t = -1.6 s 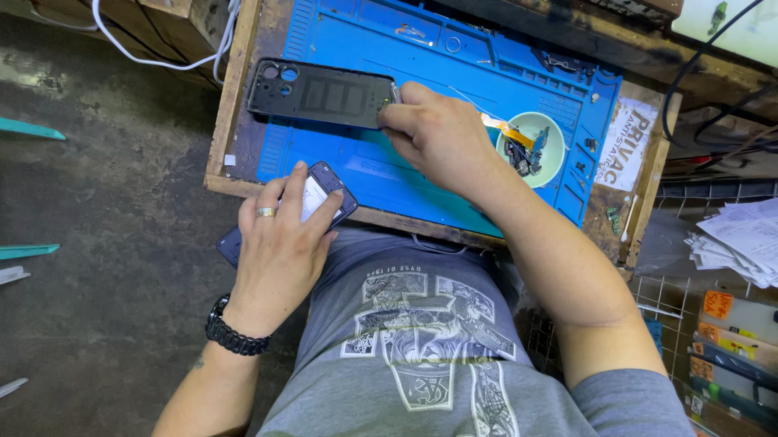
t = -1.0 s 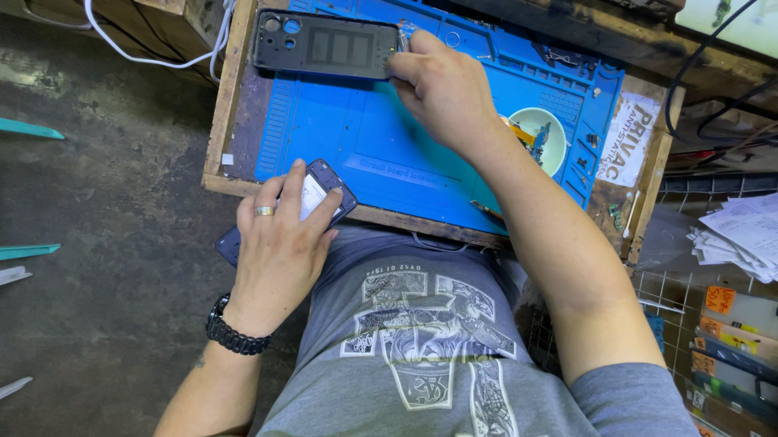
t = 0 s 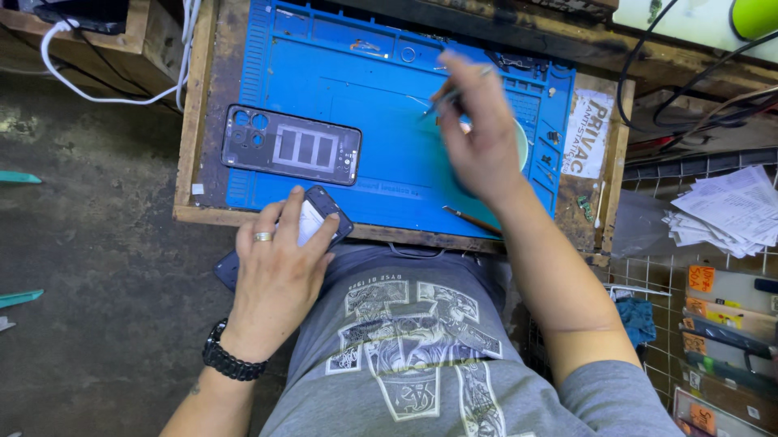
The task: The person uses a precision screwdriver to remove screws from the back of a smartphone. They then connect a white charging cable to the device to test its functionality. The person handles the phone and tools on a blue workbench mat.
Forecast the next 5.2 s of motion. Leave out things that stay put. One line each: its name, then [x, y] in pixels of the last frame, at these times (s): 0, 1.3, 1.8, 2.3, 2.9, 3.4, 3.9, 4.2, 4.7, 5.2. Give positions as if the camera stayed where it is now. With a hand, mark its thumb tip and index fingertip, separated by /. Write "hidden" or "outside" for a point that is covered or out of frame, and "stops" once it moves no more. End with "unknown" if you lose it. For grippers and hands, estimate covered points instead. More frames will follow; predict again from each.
opened smartphone with white battery label: [284, 238] [310, 236] [312, 233] [312, 233] [313, 230] [309, 233] stops
silver precision screwdriver: [455, 92] [459, 156] [423, 225] [422, 225] [385, 235] hidden hidden hidden hidden hidden
left hand: [326, 257]/[334, 217] [351, 259]/[356, 216] [352, 260]/[342, 206] [354, 259]/[342, 208] [353, 258]/[343, 207] [349, 259]/[339, 209] [345, 257]/[341, 208] [349, 257]/[342, 208] stops
right hand: [442, 103]/[445, 57] [450, 166]/[488, 136] [411, 228]/[438, 204] [414, 230]/[437, 206] [386, 258]/[403, 251] [387, 249]/[389, 242] [381, 250]/[390, 242] [381, 254]/[388, 244] stops

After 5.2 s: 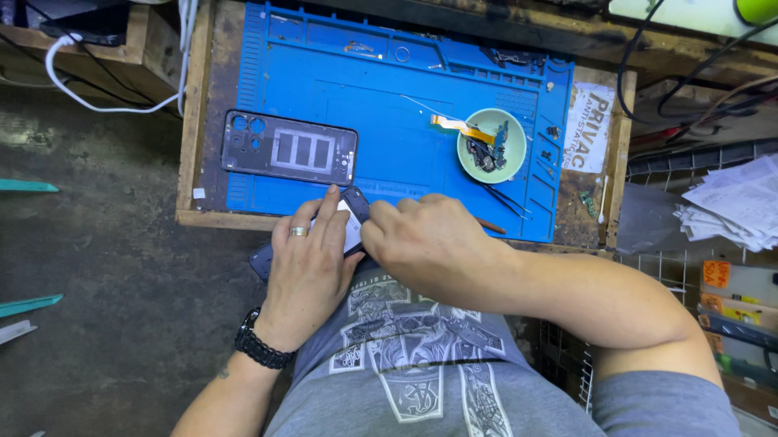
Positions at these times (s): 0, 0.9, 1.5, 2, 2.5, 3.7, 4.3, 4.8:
silver precision screwdriver: hidden hidden [445, 118] [393, 106] [372, 80] [395, 186] stops
left hand: [359, 258]/[346, 210] [357, 261]/[348, 215] [360, 257]/[350, 210] [360, 257]/[360, 211] [361, 256]/[362, 212] [362, 263]/[348, 206] [362, 262]/[348, 192] [363, 262]/[345, 191]
right hand: [392, 252]/[392, 244] [384, 264]/[382, 255] [432, 128]/[469, 90] [391, 112]/[401, 81] [369, 86]/[373, 64] [391, 193]/[407, 167] stops

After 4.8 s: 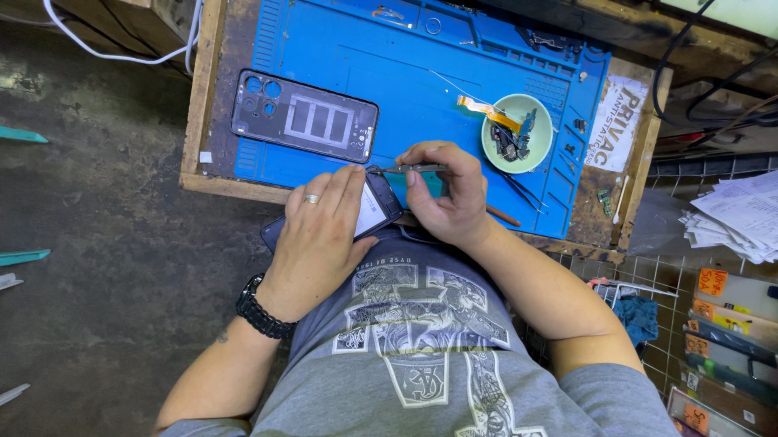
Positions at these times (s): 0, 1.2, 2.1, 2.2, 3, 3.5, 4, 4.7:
silver precision screwdriver: [415, 168] [411, 170] [414, 169] [414, 169] hidden hidden hidden [417, 150]
left hand: [371, 243]/[359, 166] [371, 244]/[362, 169] [371, 244]/[365, 169] [372, 245]/[365, 171] [369, 249]/[362, 185] [368, 252]/[369, 193] stops
right hand: [409, 174]/[430, 150] [407, 175]/[425, 153] [408, 176]/[427, 151] [407, 176]/[427, 151] [384, 183]/[375, 166] [383, 184]/[379, 170] [384, 182]/[385, 166] [429, 163]/[419, 142]

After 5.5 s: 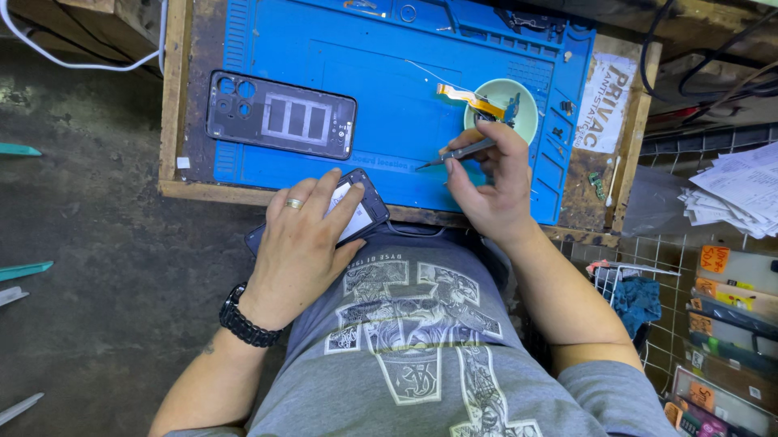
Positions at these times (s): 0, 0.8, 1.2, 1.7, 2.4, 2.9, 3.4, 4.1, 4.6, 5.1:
silver precision screwdriver: [459, 153] [458, 163] [457, 166] [460, 167] [461, 168] [460, 169] [459, 164] [486, 174] [459, 176] [435, 177]
right hand: [449, 164]/[482, 123] [450, 171]/[482, 143] [450, 174]/[480, 146] [452, 176]/[484, 147] [452, 176]/[485, 148] [453, 175]/[485, 147] [451, 172]/[482, 144] [469, 170]/[501, 141] [420, 186]/[401, 160] [416, 187]/[409, 162]

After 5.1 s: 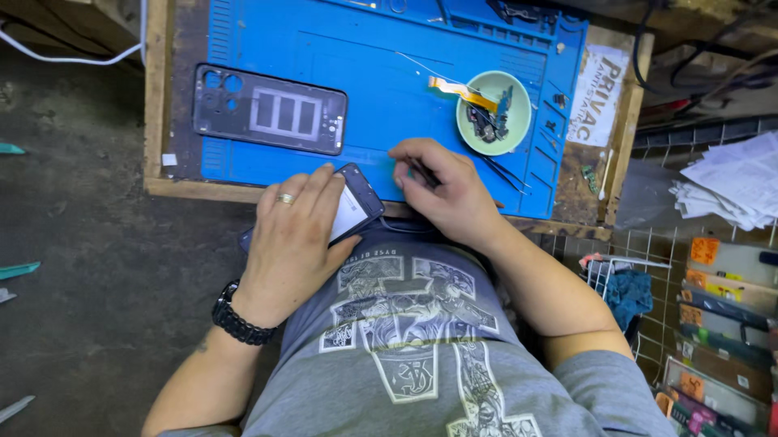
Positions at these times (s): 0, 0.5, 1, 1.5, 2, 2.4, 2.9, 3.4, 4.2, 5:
silver precision screwdriver: [422, 171] [373, 199] [394, 186] [415, 173] [407, 183] [406, 182] hidden hidden hidden hidden
right hand: [403, 182]/[395, 157] [357, 202]/[345, 182] [358, 203]/[345, 184] [400, 175]/[393, 158] [422, 178]/[435, 165] [414, 176]/[427, 162] [381, 211]/[377, 200] [364, 209]/[379, 200] [377, 214]/[367, 200] [379, 214]/[373, 205]

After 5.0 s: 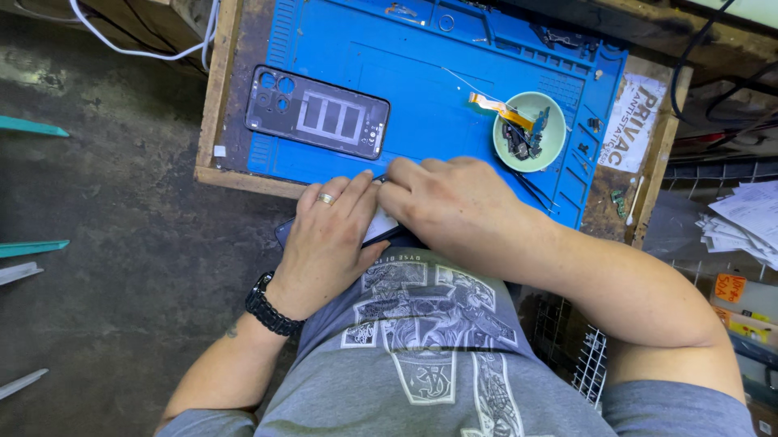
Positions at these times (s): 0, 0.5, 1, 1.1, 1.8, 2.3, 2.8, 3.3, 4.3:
opened smartphone with white battery label: [344, 216] [344, 215] [342, 217] [335, 216] [326, 220] [325, 220] [329, 219] [355, 198] [384, 191]
silver precision screwdriver: hidden hidden [377, 76] [325, 83] [238, 91] [276, 61] [336, 58] [451, 131] [461, 151]
left hand: [381, 247]/[377, 185] [381, 245]/[378, 180] [379, 246]/[374, 182] [373, 245]/[369, 182] [367, 244]/[359, 184] [367, 245]/[358, 182] [372, 247]/[365, 183] [399, 229]/[387, 161] [414, 191]/[405, 183]
right hand: [415, 215]/[411, 205] [434, 190]/[430, 173] [370, 93]/[394, 51] [325, 97]/[336, 58] [240, 103]/[234, 73] [266, 70]/[264, 22] [334, 55]/outside [457, 128]/[466, 76] [464, 153]/[485, 106]

